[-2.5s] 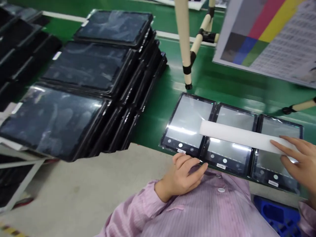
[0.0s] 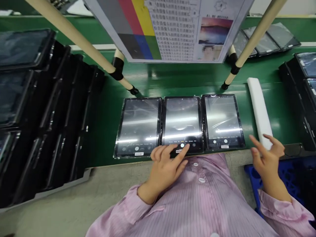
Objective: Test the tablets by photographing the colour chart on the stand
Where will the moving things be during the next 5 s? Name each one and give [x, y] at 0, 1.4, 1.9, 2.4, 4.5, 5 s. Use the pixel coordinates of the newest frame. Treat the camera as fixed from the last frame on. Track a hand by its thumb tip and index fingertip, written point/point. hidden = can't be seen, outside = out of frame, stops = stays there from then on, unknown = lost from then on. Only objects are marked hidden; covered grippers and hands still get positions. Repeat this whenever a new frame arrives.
black tablet: [139, 128] [134, 130] [120, 116] [182, 81] [125, 124] [122, 129]
left hand: [184, 159]/[188, 147] [114, 136]/[115, 132] [79, 151]/[94, 125] [141, 151]/[94, 103] [91, 134]/[97, 120] [129, 141]/[132, 141]
right hand: [251, 146]/[250, 136] [247, 141]/[238, 142] [232, 143]/[223, 127] [220, 106]/[189, 100] [186, 82]/[183, 64] unknown

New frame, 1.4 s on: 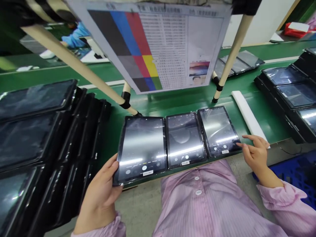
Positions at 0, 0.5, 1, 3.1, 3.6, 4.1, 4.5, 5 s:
black tablet: [142, 148] [137, 136] [182, 103] [137, 143] [136, 147] stops
black tablet: [185, 139] [185, 139] [185, 139] [185, 139] [188, 141] [191, 143] [179, 109] [176, 103]
left hand: [127, 155]/[125, 153] [114, 165]/[116, 146] [159, 159]/[123, 128] [109, 156]/[111, 144] [138, 159]/[140, 159] [168, 167]/[177, 159] [143, 160]/[142, 137] [182, 147]/[120, 133]
right hand: [243, 142]/[236, 144] [228, 145]/[218, 133] [212, 117]/[188, 115] [185, 103]/[180, 90] unknown

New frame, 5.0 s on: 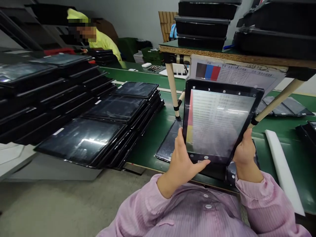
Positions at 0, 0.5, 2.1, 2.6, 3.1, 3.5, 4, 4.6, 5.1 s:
black tablet: [220, 123] [219, 123] [205, 170] stops
black tablet: [232, 174] [232, 174] [240, 165] [255, 170] [225, 126] [218, 122] [218, 123] [212, 130] [231, 149]
left hand: [207, 158]/[179, 128] [207, 158]/[180, 129] [225, 190]/[224, 191] [223, 178]/[229, 182] [180, 153]/[184, 140] [196, 157]/[176, 132] [205, 160]/[176, 135] [181, 154]/[179, 137] [207, 149]/[204, 139]

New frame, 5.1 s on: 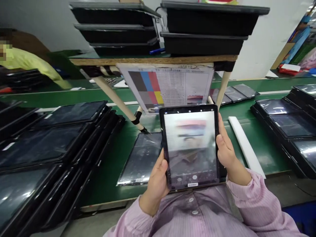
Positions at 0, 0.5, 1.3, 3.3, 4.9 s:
black tablet: [191, 147] [214, 153] [213, 152] [213, 152] hidden
black tablet: [73, 113] [73, 113] [73, 113] [72, 112] [143, 160]
black tablet: [44, 144] [44, 144] [44, 144] [49, 141] [184, 156]
black tablet: [17, 194] [17, 194] [17, 194] outside [219, 151]
left hand: [166, 157]/[168, 145] [205, 160]/[197, 144] [143, 158]/[143, 151] outside [142, 185]/[134, 202]

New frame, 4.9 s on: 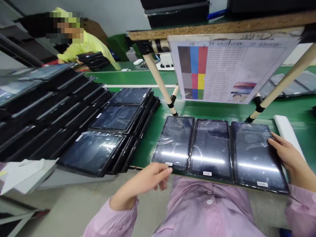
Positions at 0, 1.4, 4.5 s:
left hand: [176, 166]/[168, 178] [231, 127]/[227, 120] [189, 183]/[193, 170]

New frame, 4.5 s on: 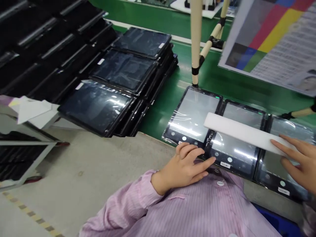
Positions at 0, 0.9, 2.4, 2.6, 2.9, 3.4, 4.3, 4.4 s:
white foam strip: hidden [299, 157] outside stops
black tablet: [194, 117] [194, 117] [194, 117] [194, 117] [194, 117] [189, 118] [263, 112] [268, 109]
left hand: [205, 169]/[212, 159] [266, 191]/[280, 186] [190, 152]/[195, 146] [182, 144]/[185, 133] [167, 121]/[164, 112] [176, 118]/[172, 114] [217, 154]/[204, 109] [232, 161]/[205, 110]

